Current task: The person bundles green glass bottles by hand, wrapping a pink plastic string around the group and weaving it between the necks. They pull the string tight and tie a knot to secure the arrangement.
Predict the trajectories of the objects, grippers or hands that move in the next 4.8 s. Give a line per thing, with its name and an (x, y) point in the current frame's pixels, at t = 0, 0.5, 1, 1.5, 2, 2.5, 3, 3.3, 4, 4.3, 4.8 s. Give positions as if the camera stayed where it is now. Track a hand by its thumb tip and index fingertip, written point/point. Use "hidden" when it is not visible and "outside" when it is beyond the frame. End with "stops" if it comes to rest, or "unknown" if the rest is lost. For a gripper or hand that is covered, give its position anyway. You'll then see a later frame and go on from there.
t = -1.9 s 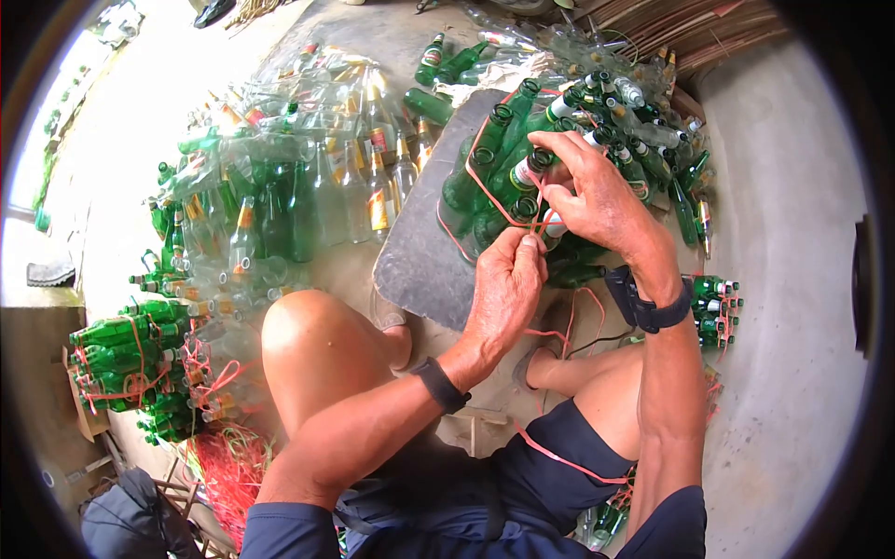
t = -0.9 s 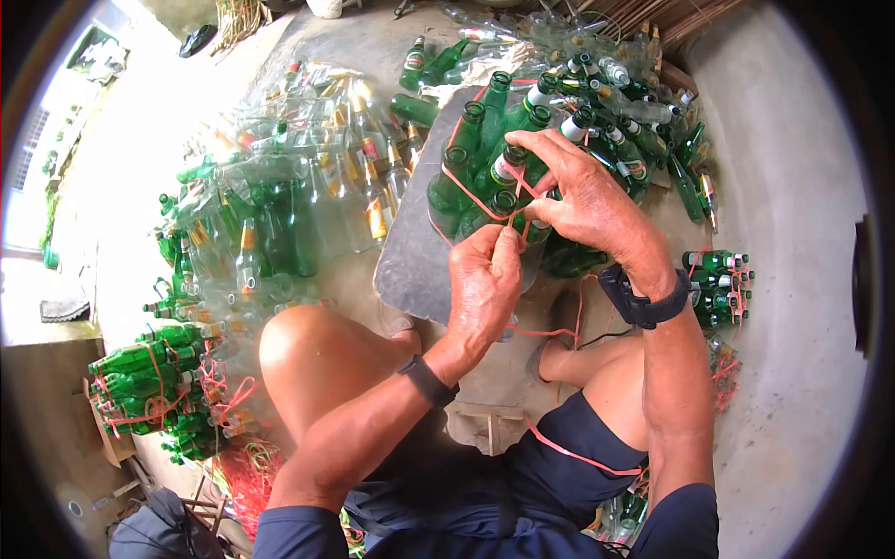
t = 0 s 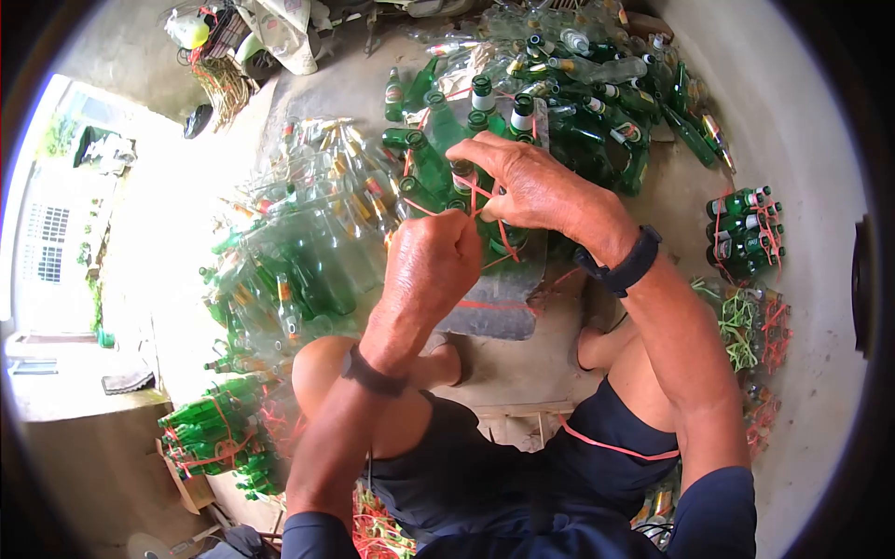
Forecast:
bundle of green glass bottles: (473, 165) (475, 162) (472, 167) (471, 168) (466, 172) (459, 180) (448, 183) stops
pink plastic string: (474, 200) (479, 191) (475, 192) (470, 201) (469, 209) (465, 218) (452, 216) (451, 213) (448, 208) (449, 204) (463, 191)
left hand: (465, 226)/(457, 240) (455, 179)/(446, 189) (440, 186)/(437, 188) (433, 208)/(431, 212) (432, 221)/(436, 217) (435, 223)/(442, 222) (440, 213)/(447, 217) (443, 205)/(450, 222) (444, 206)/(454, 224) (446, 202)/(458, 215) (445, 202)/(462, 206)
right hand: (493, 205)/(458, 156) (496, 199)/(457, 156) (485, 202)/(458, 159) (484, 195)/(459, 158) (492, 206)/(455, 154) (485, 212)/(452, 156) (460, 189)/(435, 199) (471, 190)/(443, 210) (452, 187)/(458, 185) (457, 181)/(465, 173) (484, 152)/(486, 144)

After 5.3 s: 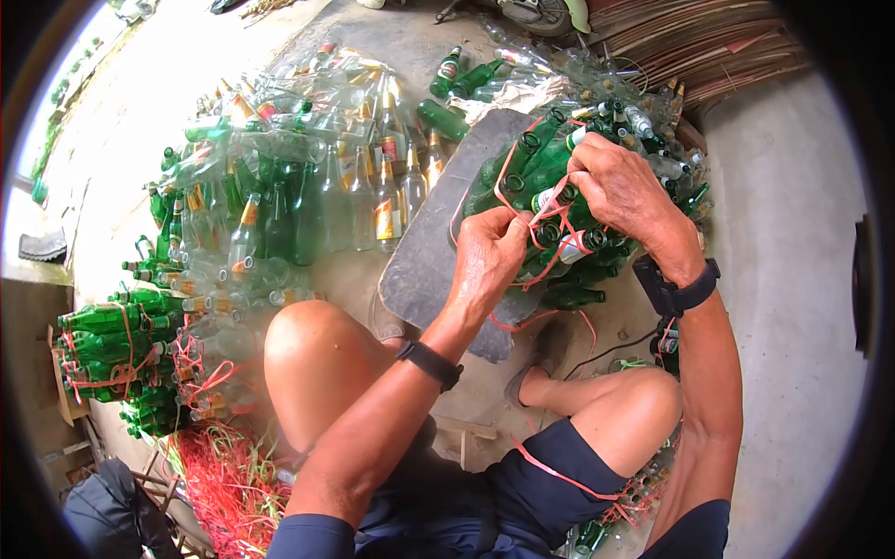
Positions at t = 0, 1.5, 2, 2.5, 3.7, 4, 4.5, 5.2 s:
bundle of green glass bottles: (536, 200) (564, 201) (564, 201) (565, 201) (561, 192) (560, 194) stops
pink plastic string: (545, 211) (527, 219) (528, 216) (534, 215) (523, 208) (523, 207) (523, 209) (530, 219)
left hand: (526, 213)/(532, 233) (502, 208)/(494, 219) (496, 207)/(488, 208) (501, 194)/(489, 197) (505, 168)/(502, 164) (499, 163)/(499, 163) (490, 169)/(485, 181) (492, 180)/(488, 194)
right hand: (582, 175)/(584, 171) (545, 255)/(569, 224) (539, 249)/(570, 225) (544, 248)/(570, 226) (534, 261)/(568, 230) (541, 259)/(570, 228) (551, 259)/(573, 228) (587, 249)/(593, 229)

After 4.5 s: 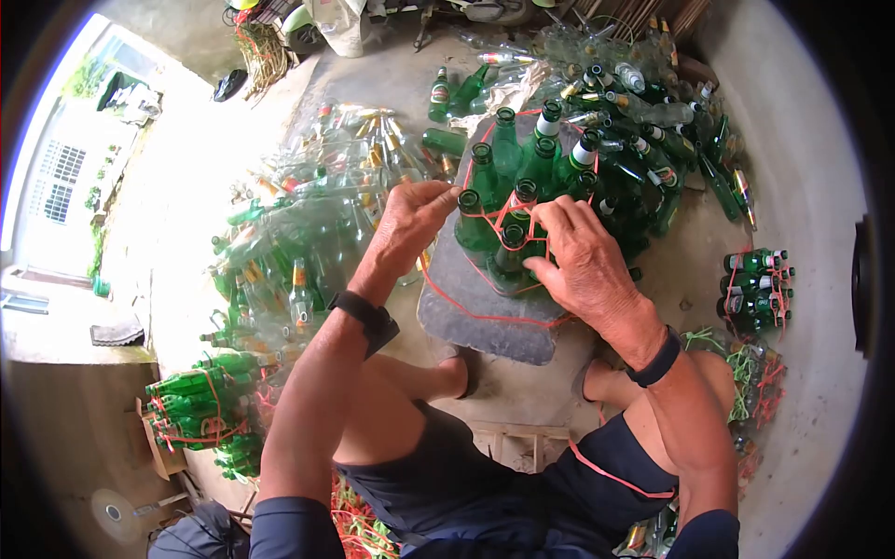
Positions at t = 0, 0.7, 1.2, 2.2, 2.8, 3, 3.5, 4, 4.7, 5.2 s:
bundle of green glass bottles: (527, 193) (526, 198) (519, 205) (499, 204) (490, 208) (494, 206) (505, 204) (511, 204) (506, 202) (518, 192)
pink plastic string: (496, 218) (503, 226) (510, 234) (485, 217) (496, 213) (500, 213) (509, 207) (505, 208) stops
left hand: (458, 191)/(463, 201) (458, 201)/(466, 213) (465, 228)/(475, 227) (483, 213)/(483, 220) (486, 203)/(489, 213) (488, 204)/(493, 215) (488, 206)/(492, 217) (481, 210)/(482, 222) (468, 212)/(466, 218) (464, 212)/(464, 211)
right hand: (536, 257)/(542, 222) (569, 237)/(564, 217) (585, 221)/(569, 196) (501, 217)/(494, 214) (517, 204)/(534, 198) (536, 211)/(556, 204) (547, 183)/(559, 185) (548, 179)/(557, 183) (545, 213)/(551, 211) (523, 262)/(542, 233)

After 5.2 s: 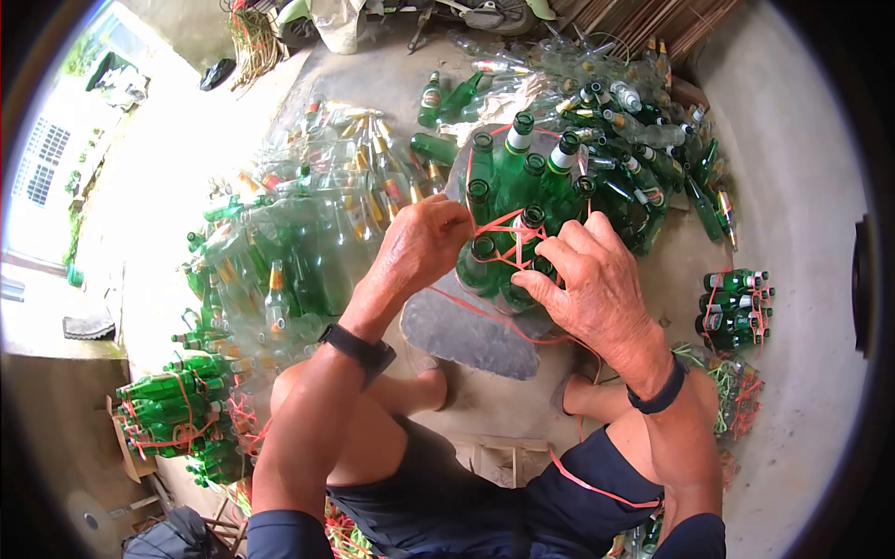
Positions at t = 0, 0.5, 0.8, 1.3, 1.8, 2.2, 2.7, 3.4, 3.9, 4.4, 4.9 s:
bundle of green glass bottles: (524, 210) (527, 210) (528, 209) (527, 212) (524, 212) (528, 210) (527, 211) (516, 215) stops
pink plastic string: (501, 226) (502, 223) (502, 222) (501, 221) (500, 222) (503, 219) (503, 221) (525, 252) (533, 256) (529, 253) (544, 251)
left hand: (463, 225)/(462, 224) (464, 223)/(464, 228) (462, 217)/(460, 222) (463, 214)/(462, 191) (463, 216)/(464, 182) (466, 211)/(463, 180) (466, 213)/(465, 180) (493, 258)/(483, 230) unknown
right hand: (525, 282)/(545, 254) (530, 280)/(549, 261) (532, 277)/(550, 265) (529, 276)/(550, 251) (528, 273)/(552, 251) (530, 278)/(552, 255) (527, 281)/(547, 262) (589, 240)/(586, 215) (585, 255)/(593, 225) (547, 272)/(562, 250) (574, 254)/(587, 239)

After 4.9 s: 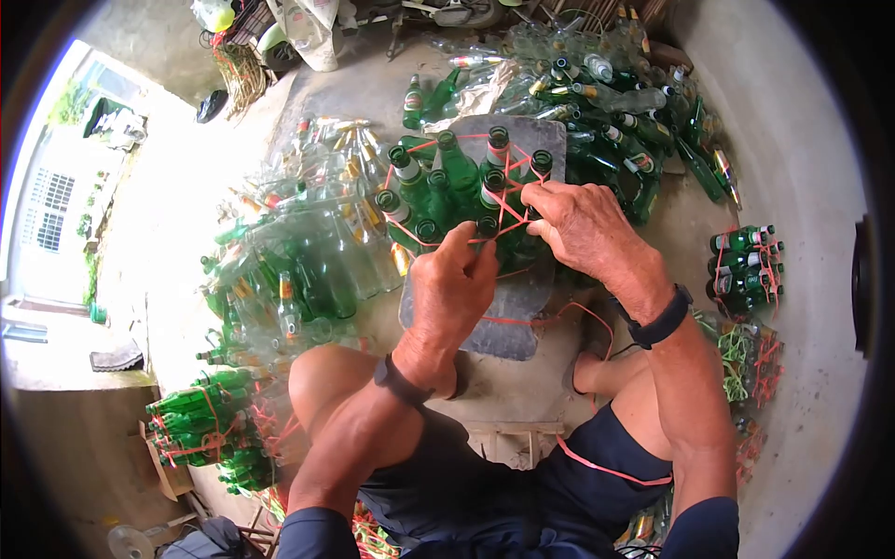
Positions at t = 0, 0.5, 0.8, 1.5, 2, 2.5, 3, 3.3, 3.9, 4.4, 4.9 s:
bundle of green glass bottles: (466, 198) (466, 195) (467, 191) (471, 194) (469, 195) (468, 199) (469, 198) (460, 200) (449, 207) (447, 207) (436, 209)
pink plastic string: (503, 226) (503, 223) (503, 219) (497, 220) (497, 220) (496, 222) (471, 235) (470, 234) (451, 239) stops
left hand: (487, 248)/(474, 228) (482, 242)/(477, 243) (483, 228)/(478, 231) (467, 196)/(472, 194) (455, 220)/(454, 218) (456, 236)/(457, 241) (456, 245)/(461, 246) (458, 241)/(464, 245) (457, 237)/(466, 256) stops
right hand: (537, 225)/(545, 208) (533, 226)/(547, 209) (520, 222)/(536, 209) (524, 222)/(521, 204) (521, 222)/(535, 210) (521, 221)/(535, 208) (522, 222)/(534, 209) (523, 216)/(523, 200) (470, 224)/(457, 231) (475, 225)/(460, 237) (467, 221)/(465, 221)

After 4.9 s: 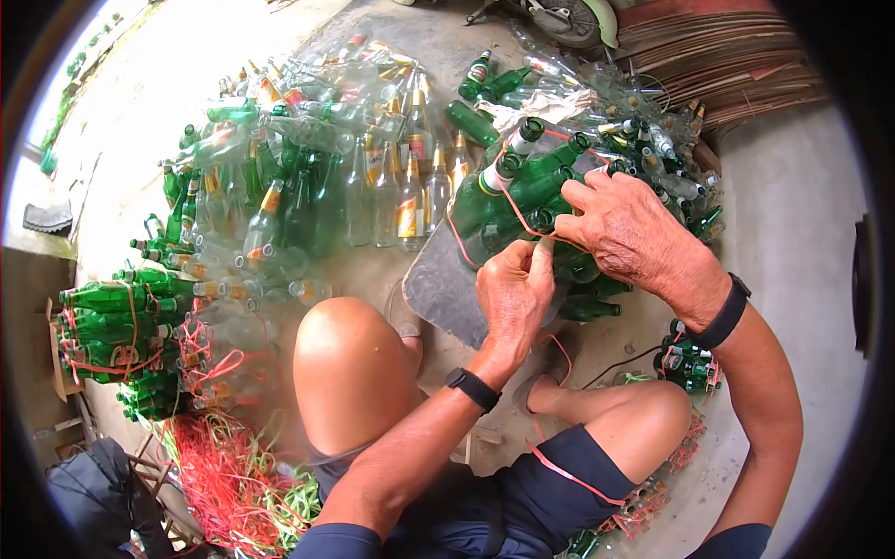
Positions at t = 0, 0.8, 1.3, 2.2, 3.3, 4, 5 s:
bundle of green glass bottles: (538, 200) (540, 200) (540, 200) (540, 200) (551, 205) (569, 212) (576, 211)
pink plastic string: (548, 238) (563, 230) (565, 227) (563, 225) (554, 229) (543, 230) (549, 216)
left hand: (542, 240)/(538, 260) (552, 242)/(549, 251) (550, 244)/(550, 251) (548, 243)/(552, 245) (536, 243)/(540, 247) (524, 255)/(519, 257) (534, 184)/(526, 183)
right hand: (585, 233)/(584, 232) (607, 197)/(616, 188) (593, 165)/(598, 159) (559, 154)/(567, 155) (568, 233)/(575, 170) (565, 227)/(569, 179) (564, 215)/(574, 189)

